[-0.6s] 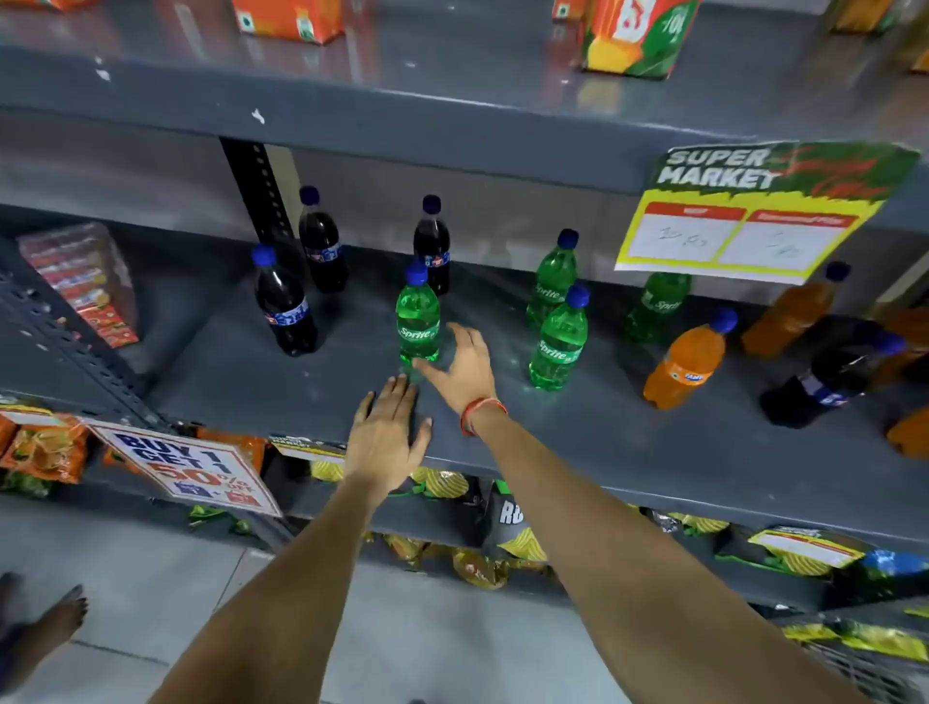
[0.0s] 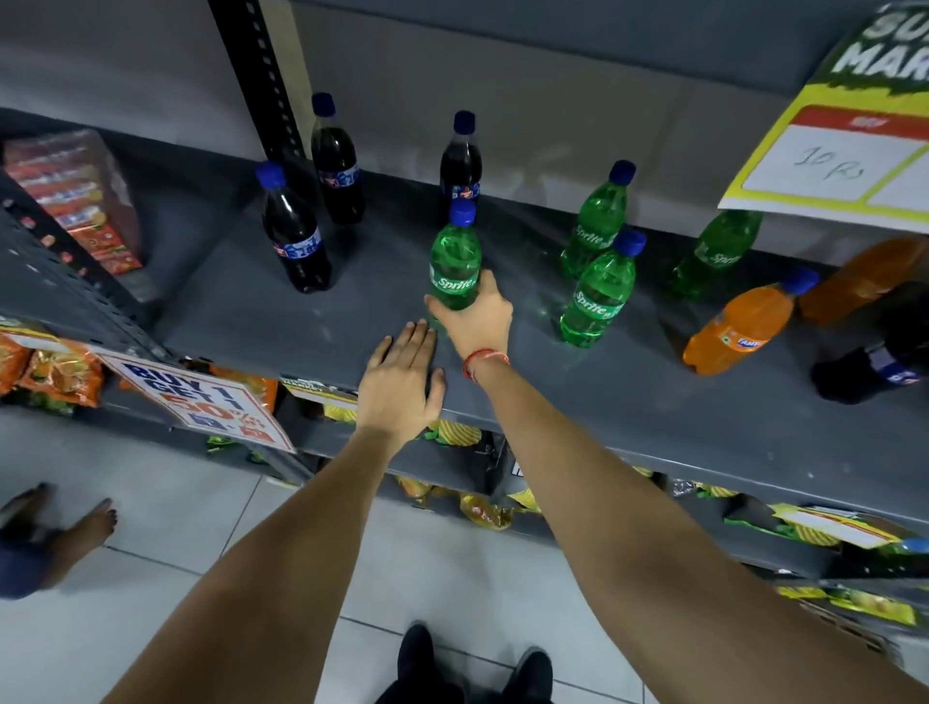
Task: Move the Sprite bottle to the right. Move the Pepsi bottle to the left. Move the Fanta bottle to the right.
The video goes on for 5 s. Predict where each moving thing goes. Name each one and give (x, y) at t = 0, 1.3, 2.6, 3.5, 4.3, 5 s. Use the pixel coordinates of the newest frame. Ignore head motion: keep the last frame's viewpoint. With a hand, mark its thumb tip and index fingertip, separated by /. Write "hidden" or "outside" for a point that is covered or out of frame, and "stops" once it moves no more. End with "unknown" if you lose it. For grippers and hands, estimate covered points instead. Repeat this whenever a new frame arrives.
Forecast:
green Sprite bottle: (456, 261) (713, 358) stops
dark Pepsi bottle: (878, 364) (878, 364) (540, 324) (440, 266) stops
left hand: (435, 369)/(426, 337) (629, 417)/(608, 388) (454, 367)/(447, 339) (405, 359)/(404, 335) (441, 364)/(437, 339) (653, 420)/(633, 375)
right hand: (428, 296)/(462, 290) (806, 391)/(831, 395) (501, 359)/(542, 350) (415, 308)/(454, 288) (488, 338)/(511, 320) (733, 386)/(762, 370)

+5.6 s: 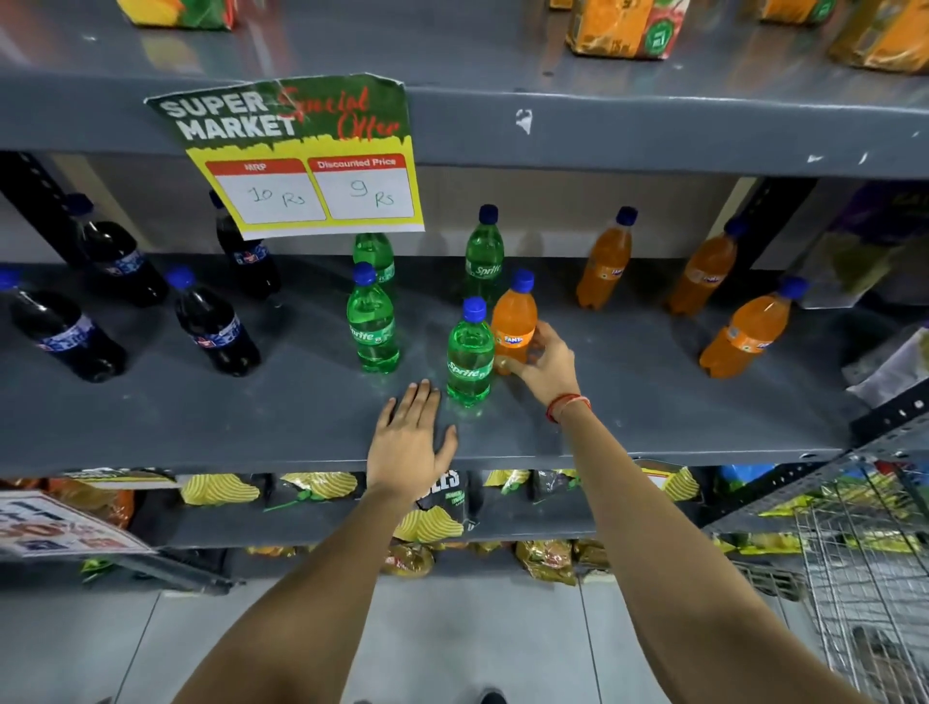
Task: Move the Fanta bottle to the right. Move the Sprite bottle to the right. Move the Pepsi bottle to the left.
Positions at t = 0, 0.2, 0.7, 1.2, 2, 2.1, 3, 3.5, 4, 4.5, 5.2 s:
green Sprite bottle: (469, 356) (469, 356) (469, 356) (469, 356) (469, 356) (469, 356) (496, 326) (496, 328) (496, 325) stops
orange Fanta bottle: (514, 321) (564, 327) (623, 328) (625, 326) (637, 326) stops
left hand: (450, 424)/(430, 394) (449, 425)/(430, 395) (450, 428)/(430, 402) (449, 429)/(428, 405) (451, 425)/(431, 398) (452, 424)/(432, 396) (444, 421)/(432, 390) (445, 422)/(431, 393) (449, 422)/(434, 389) (289, 421)/(283, 403) (217, 442)/(217, 424)
right hand: (496, 365)/(513, 332) (545, 364)/(563, 332) (589, 365)/(628, 333) (597, 359)/(628, 350) (600, 365)/(638, 358) (556, 381)/(584, 373) (473, 362)/(501, 359) (475, 370)/(507, 353) (476, 371)/(518, 351) (325, 379)/(344, 362) (207, 369)/(242, 341)

